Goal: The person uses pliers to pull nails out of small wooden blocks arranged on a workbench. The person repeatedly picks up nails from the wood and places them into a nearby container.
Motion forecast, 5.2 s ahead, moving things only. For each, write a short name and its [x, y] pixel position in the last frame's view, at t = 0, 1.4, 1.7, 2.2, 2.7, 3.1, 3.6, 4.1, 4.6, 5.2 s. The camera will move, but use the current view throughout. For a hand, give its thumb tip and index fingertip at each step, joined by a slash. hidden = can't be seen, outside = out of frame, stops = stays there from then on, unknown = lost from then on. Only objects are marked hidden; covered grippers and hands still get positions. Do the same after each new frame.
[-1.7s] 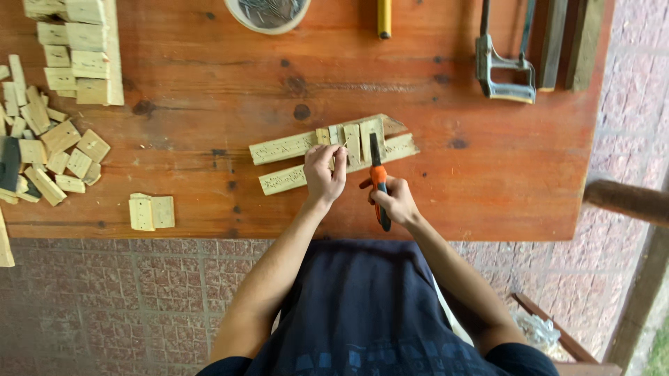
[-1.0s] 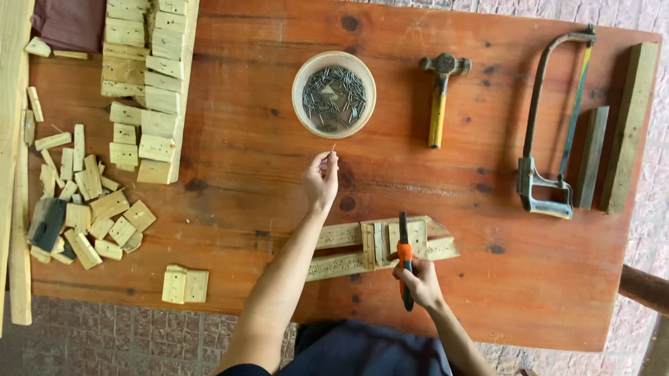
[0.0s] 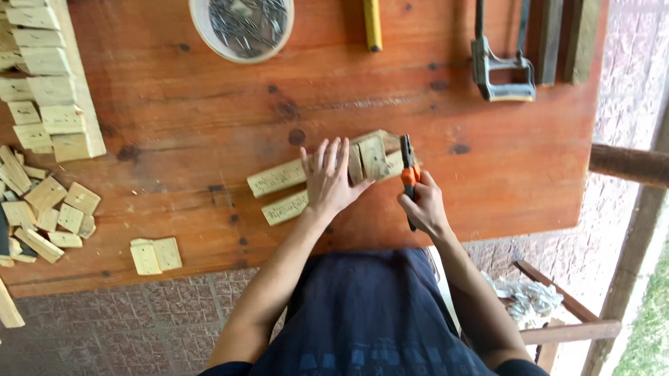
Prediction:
orange-handled pliers: [409, 175] [400, 176] [394, 177] stops
left hand: [370, 180]/[347, 139] [393, 190]/[364, 155] [385, 189]/[363, 153] [383, 185]/[366, 153] [390, 187]/[366, 153] [383, 186]/[365, 154] [385, 185]/[365, 153] [386, 184]/[365, 153] [383, 184]/[365, 153] [389, 186]/[366, 153]
right hand: [404, 198]/[408, 201] [403, 203]/[411, 195] [394, 203]/[404, 196] [393, 196]/[405, 193] [395, 198]/[406, 190] [396, 197]/[411, 189] [403, 196]/[420, 173] [401, 206]/[414, 176] [409, 199]/[413, 169] [407, 201]/[413, 170]

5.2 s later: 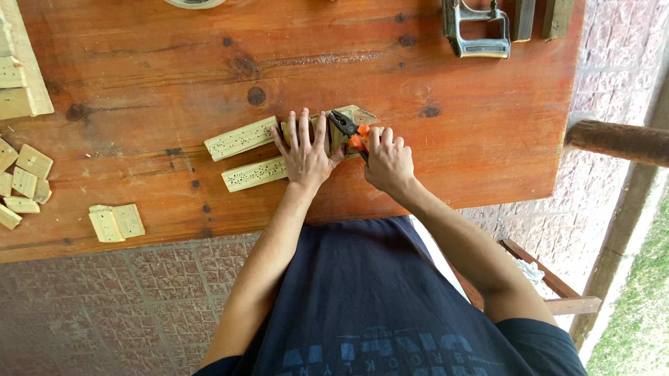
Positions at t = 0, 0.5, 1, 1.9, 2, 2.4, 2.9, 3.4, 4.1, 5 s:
left hand: [348, 148]/[324, 113] [346, 148]/[324, 114] [345, 147]/[324, 114] [343, 147]/[323, 113] [339, 146]/[324, 111] [337, 151]/[325, 111] [333, 148]/[320, 109] [332, 149]/[323, 110] [333, 149]/[321, 109] [340, 148]/[320, 106]
right hand: [372, 167]/[377, 134] [376, 167]/[377, 135] [373, 165]/[380, 134] [370, 169]/[376, 137] [367, 168]/[377, 135] [366, 170]/[374, 130] [368, 165]/[376, 121] [363, 168]/[376, 125] [365, 168]/[374, 117] [369, 176]/[365, 135]

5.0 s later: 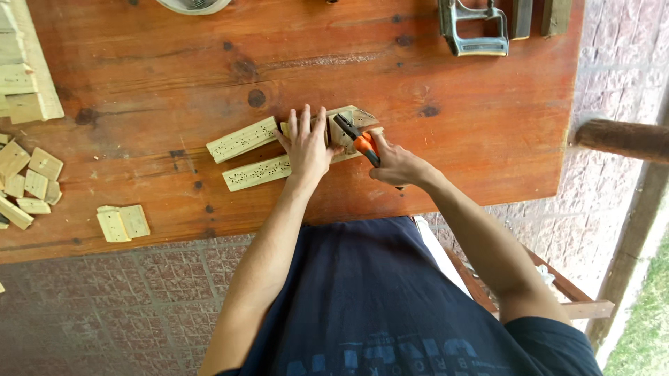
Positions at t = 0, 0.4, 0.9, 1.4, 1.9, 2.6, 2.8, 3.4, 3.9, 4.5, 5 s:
orange-handled pliers: [363, 144] [349, 147] [300, 147] [300, 140] [313, 164] [352, 174] [340, 169] stops
small metal nail: hidden hidden [282, 115] [194, 15] hidden hidden hidden hidden hidden hidden hidden
left hand: [342, 149]/[322, 109] [329, 137]/[319, 121] [281, 123]/[282, 120] [194, 22]/[199, 22] [219, 45]/[221, 47] [324, 169]/[299, 123] [318, 170]/[303, 124] [313, 167]/[313, 127] [313, 165]/[315, 125] [316, 166]/[316, 120] [313, 165]/[312, 119]
right hand: [371, 176]/[366, 136] [346, 185]/[338, 152] [305, 182]/[299, 166] [304, 174]/[298, 165] [321, 190]/[311, 180] [358, 202]/[354, 172] [360, 194]/[356, 162] [353, 195]/[354, 162] [355, 188]/[356, 162] [347, 187]/[355, 165] [349, 190]/[355, 164]

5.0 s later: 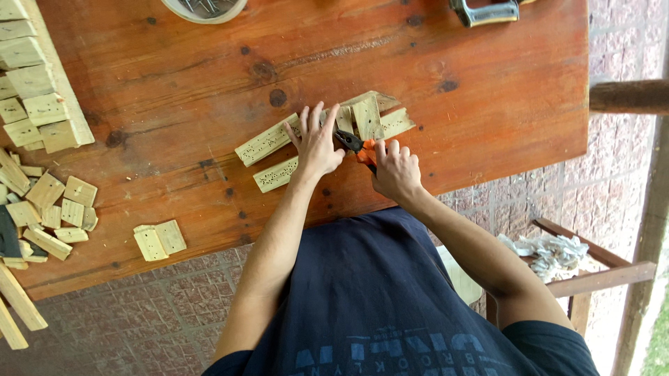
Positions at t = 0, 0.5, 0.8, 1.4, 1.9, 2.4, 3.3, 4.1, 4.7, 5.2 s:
orange-handled pliers: [365, 150] [365, 150] [366, 151] [364, 151] [363, 150] [362, 155] [360, 154] [362, 154] [370, 156] [345, 147]
left hand: [341, 154]/[336, 107] [344, 156]/[337, 105] [342, 150]/[336, 105] [339, 151]/[337, 105] [339, 152]/[336, 106] [338, 153]/[336, 107] [344, 150]/[338, 105] [341, 150]/[338, 104] [348, 149]/[332, 95] [324, 126]/[325, 119]
right hand: [379, 174]/[382, 147] [377, 177]/[381, 149] [376, 179]/[382, 141] [376, 176]/[382, 151] [380, 178]/[383, 148] [364, 184]/[381, 159] [366, 183]/[376, 162] [367, 183]/[378, 159] [381, 189]/[378, 171] [347, 179]/[343, 162]

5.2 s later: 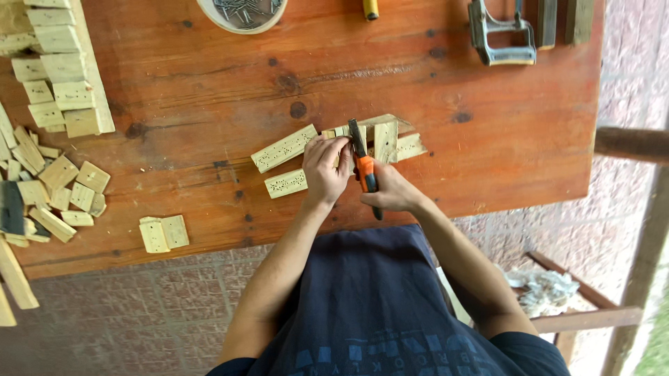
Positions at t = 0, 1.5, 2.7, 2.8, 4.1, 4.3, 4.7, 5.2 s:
orange-handled pliers: [365, 167] [412, 119] [377, 153] stops
left hand: [348, 145]/[350, 139] [306, 105]/[300, 102] [357, 160]/[342, 126] [357, 159]/[342, 125] [354, 153]/[341, 123] stops
right hand: [364, 198]/[361, 181] [400, 154]/[397, 128] [389, 164]/[394, 146] [385, 160]/[394, 148] [369, 178]/[390, 153] [364, 179]/[392, 151] [369, 179]/[390, 156] [375, 174]/[390, 157]

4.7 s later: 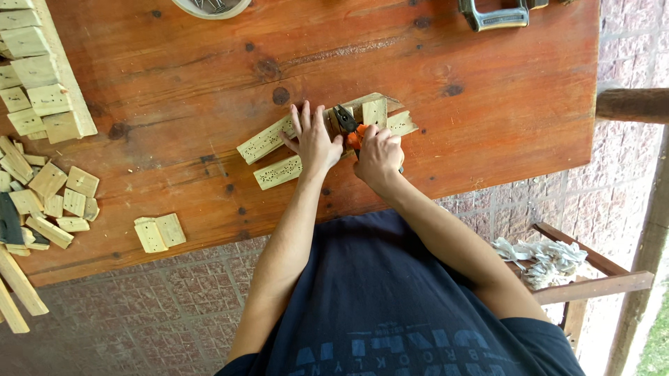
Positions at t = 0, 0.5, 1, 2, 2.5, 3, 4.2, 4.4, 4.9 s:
orange-handled pliers: [356, 136] [358, 135] [370, 141] [360, 131] [431, 102] [434, 94] [430, 103] stops
small wooden block with nail holes: [374, 114] [374, 114] [374, 114] [374, 114] [374, 114] [381, 114] [174, 241] [162, 239] [161, 239]
left hand: [341, 139]/[324, 110] [339, 141]/[323, 111] [347, 133]/[320, 105] [220, 26]/[223, 26] [281, 54]/[282, 51] [379, 141]/[381, 92] [183, 257]/[179, 251] [174, 254]/[171, 246] [224, 226]/[219, 217]
right hand: [357, 166]/[377, 140] [362, 160]/[377, 141] [374, 170]/[367, 161] [344, 145]/[343, 140] [417, 105]/[435, 88] [425, 110]/[441, 91] [178, 227]/[166, 222] [168, 229]/[154, 221] [242, 223]/[234, 218]

